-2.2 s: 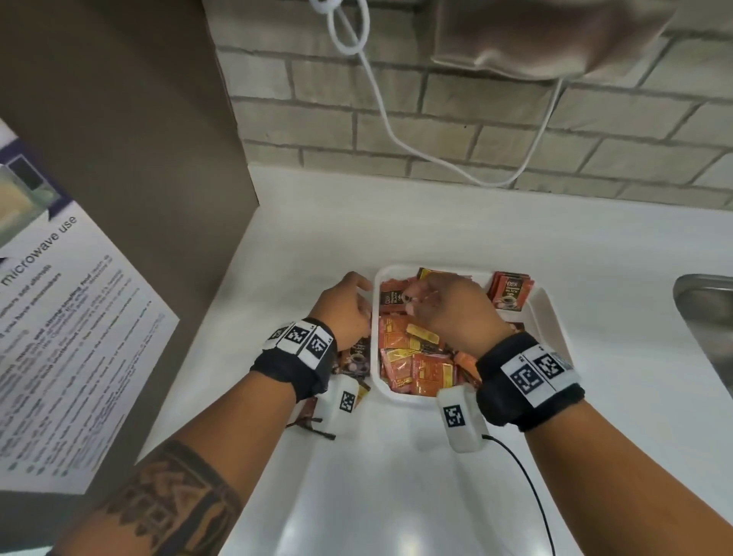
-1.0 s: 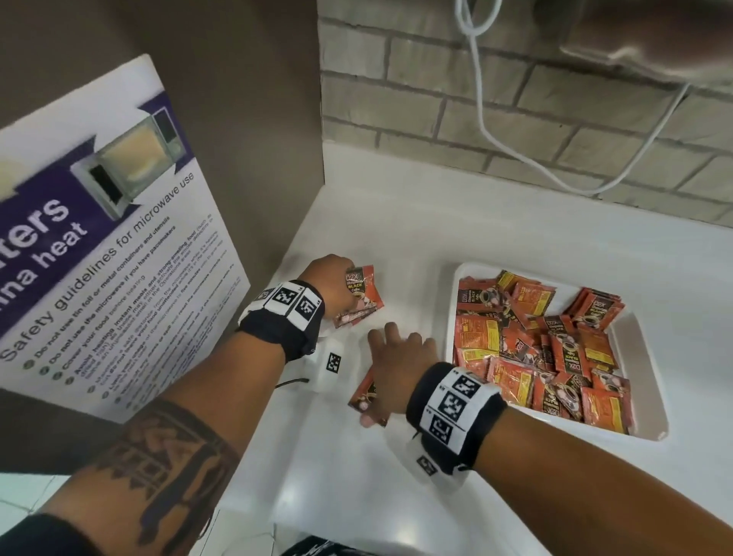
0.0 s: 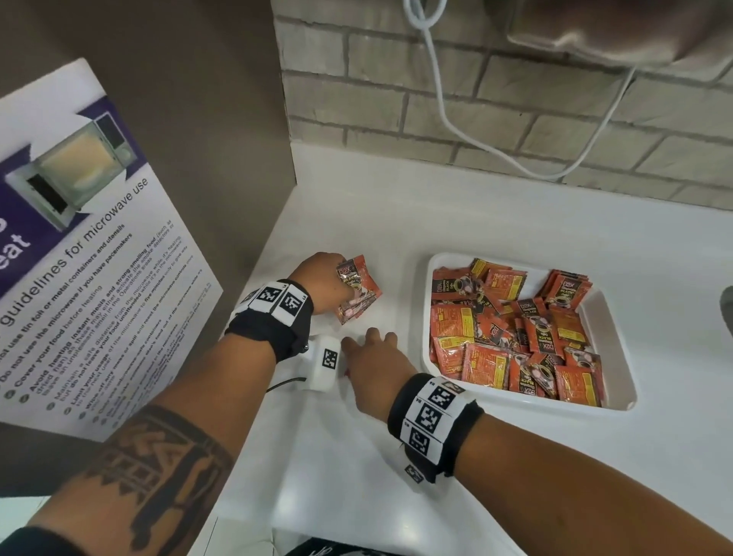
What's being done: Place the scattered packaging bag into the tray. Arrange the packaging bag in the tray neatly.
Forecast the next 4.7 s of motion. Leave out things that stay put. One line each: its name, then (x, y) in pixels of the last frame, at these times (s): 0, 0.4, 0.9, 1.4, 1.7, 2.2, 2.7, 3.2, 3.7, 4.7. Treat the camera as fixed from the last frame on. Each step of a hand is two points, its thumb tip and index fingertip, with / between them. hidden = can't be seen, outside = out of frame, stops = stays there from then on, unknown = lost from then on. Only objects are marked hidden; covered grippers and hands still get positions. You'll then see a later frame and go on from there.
white plastic tray: (527, 332) (527, 332) (527, 332) (527, 332) (527, 332) (527, 335) (475, 320) (401, 301) (399, 296) (404, 295)
small bunch of orange coffee sachets: (357, 288) (366, 280) (367, 281) (375, 276) (431, 300) (355, 266) (355, 266) (355, 266) (355, 266) (366, 265)
left hand: (353, 291)/(346, 284) (364, 283)/(359, 275) (366, 283)/(360, 277) (378, 286)/(372, 278) (433, 306)/(425, 292) (463, 314)/(443, 272) (419, 300)/(394, 260) (351, 279)/(330, 246) (351, 278)/(334, 246) (368, 282)/(359, 244)
right hand: (365, 388)/(351, 352) (363, 396)/(355, 355) (370, 404)/(358, 367) (380, 356)/(393, 357) (496, 312)/(514, 315) (600, 313)/(624, 308) (542, 312)/(555, 316) (470, 294)/(486, 296) (467, 290)/(482, 288) (400, 289)/(412, 279)

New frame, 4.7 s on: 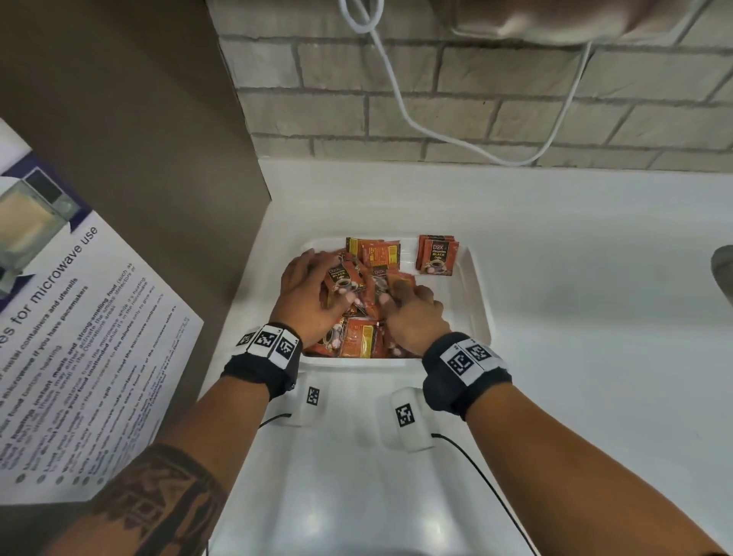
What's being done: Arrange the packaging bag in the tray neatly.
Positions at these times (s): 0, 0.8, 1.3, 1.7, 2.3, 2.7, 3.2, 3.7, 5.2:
stack of orange coffee sachets: hidden hidden hidden hidden hidden hidden hidden (423, 286) (467, 290)
left hand: (350, 293)/(337, 255) (352, 290)/(348, 264) (361, 285)/(361, 272) (362, 272)/(364, 271) (412, 311)/(408, 308) (407, 289)/(412, 293) (407, 281)/(399, 285) (409, 308)/(416, 268) (423, 317)/(418, 301)
right hand: (384, 296)/(395, 283) (367, 289)/(365, 264) (395, 283)/(394, 270) (447, 280)/(434, 275) (446, 318)/(439, 299) (421, 322)/(427, 290) (427, 322)/(435, 309) (420, 305)/(416, 299) (472, 277)/(459, 264)

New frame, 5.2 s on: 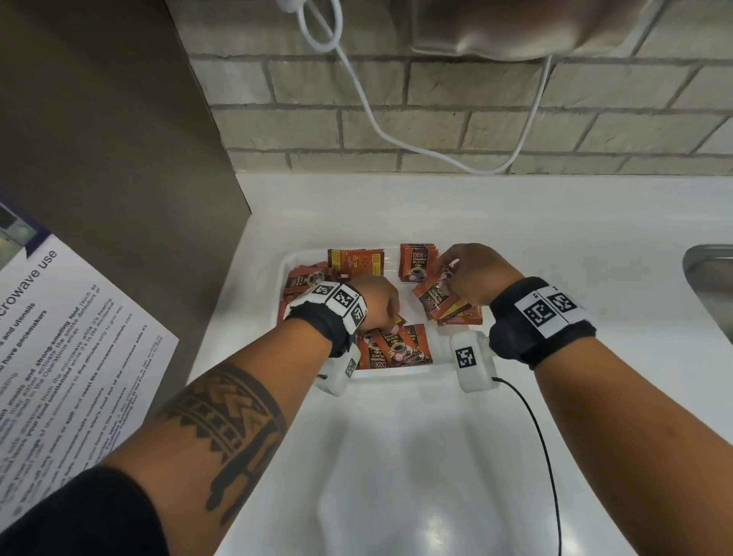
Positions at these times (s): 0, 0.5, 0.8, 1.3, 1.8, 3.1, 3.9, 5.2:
stack of orange coffee sachets: (442, 298) (430, 279) (411, 263) (398, 276) (393, 275) (399, 252) (394, 255) (409, 269)
left hand: (400, 327)/(396, 311) (403, 284)/(406, 268) (414, 266)/(415, 236) (401, 281)/(408, 242) (397, 269)/(398, 242) (394, 246)/(389, 219) (404, 256)/(397, 227) (411, 252)/(413, 219)
right hand: (446, 286)/(434, 273) (439, 277)/(429, 255) (422, 261)/(417, 237) (413, 276)/(423, 260) (408, 269)/(412, 253) (415, 255)/(415, 243) (413, 250)/(419, 236) (406, 295)/(392, 281)

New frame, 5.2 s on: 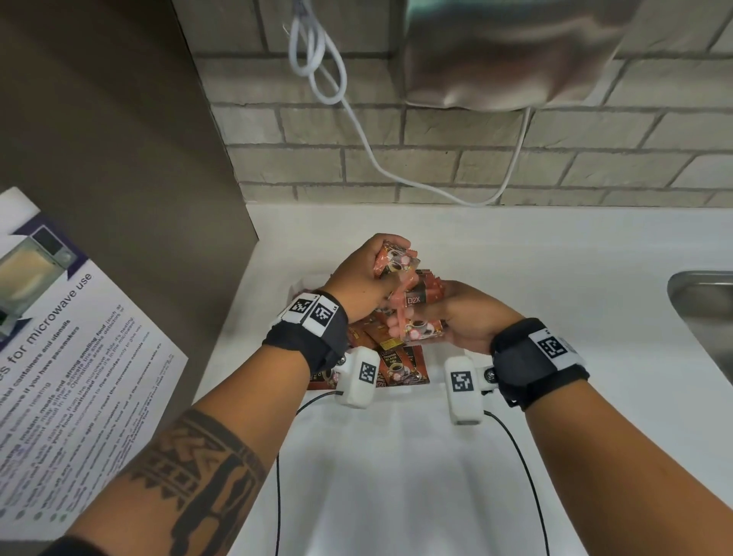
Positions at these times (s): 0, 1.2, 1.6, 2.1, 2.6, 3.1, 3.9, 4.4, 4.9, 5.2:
stack of orange coffee sachets: (405, 292) (419, 281) (424, 292) (411, 286) (407, 239) (360, 255) (337, 269) (338, 275) (340, 279) (350, 285)
orange and black coffee sachet: hidden hidden hidden hidden hidden (386, 309) (389, 318) (391, 317) (393, 318) (400, 302)
left hand: (407, 277)/(409, 246) (414, 294)/(414, 258) (429, 319)/(450, 252) (411, 304)/(437, 250) (429, 230)/(440, 215) (376, 250)/(385, 237) (352, 264)/(362, 255) (352, 271)/(363, 264) (355, 276)/(364, 270) (362, 285)/(371, 277)
right hand: (403, 316)/(390, 303) (395, 276)/(389, 273) (404, 293)/(395, 283) (402, 275)/(397, 278) (416, 244)/(406, 236) (390, 302)/(400, 313) (396, 347)/(408, 321) (403, 331)/(407, 320) (404, 334)/(414, 329) (416, 309)/(414, 300)

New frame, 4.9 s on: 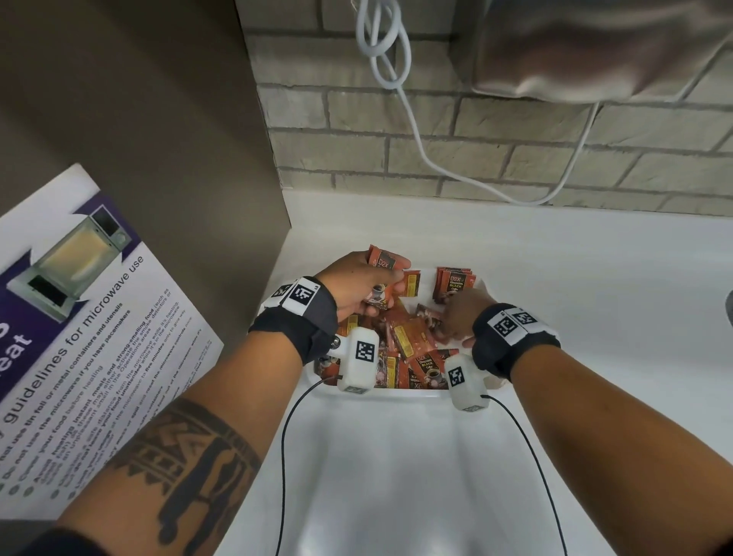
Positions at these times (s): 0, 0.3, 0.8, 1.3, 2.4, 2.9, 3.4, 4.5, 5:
stack of orange coffee sachets: (383, 275) (392, 281) (427, 267) (436, 267) hidden (447, 313) (442, 268) hidden hidden
orange and black coffee sachet: (429, 318) (440, 302) (456, 278) (466, 273) (454, 281) (456, 282) hidden hidden hidden
orange and black coffee sachet: hidden hidden hidden hidden hidden hidden (462, 267) (456, 283) (457, 284)
left hand: (400, 273)/(408, 267) (406, 282)/(414, 274) (447, 285)/(444, 271) (458, 283)/(450, 268) (464, 314)/(459, 322) (467, 310)/(467, 300) (477, 287)/(470, 279) (468, 311)/(454, 324) (463, 313)/(455, 325)
right hand: (441, 335)/(452, 330) (456, 310)/(454, 300) (465, 270)/(465, 263) (478, 253)/(472, 255) (468, 276)/(468, 263) (469, 268)/(472, 264) (476, 263)/(480, 257) (469, 278)/(465, 273) (477, 278)/(472, 272)

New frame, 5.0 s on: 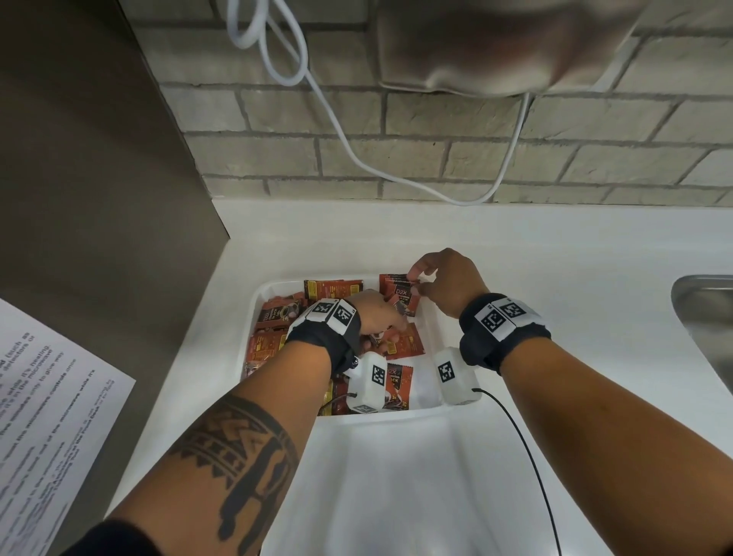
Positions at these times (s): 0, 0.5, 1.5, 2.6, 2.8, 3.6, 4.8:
stack of orange coffee sachets: hidden (369, 281) hidden (388, 324) (384, 295) hidden (393, 300)
orange and black coffee sachet: hidden hidden hidden (398, 303) (399, 302) (402, 294) (392, 282)
left hand: (403, 325)/(394, 338) (412, 303)/(406, 287) (414, 331)/(399, 343) (410, 329)/(409, 324) (415, 322)/(412, 311) (419, 331)/(392, 343) (410, 324)/(405, 322)
right hand: (418, 285)/(414, 278) (401, 281)/(404, 276) (415, 285)/(408, 295) (404, 301)/(405, 297) (409, 299)/(408, 296) (421, 288)/(417, 296) (410, 291)/(408, 288)

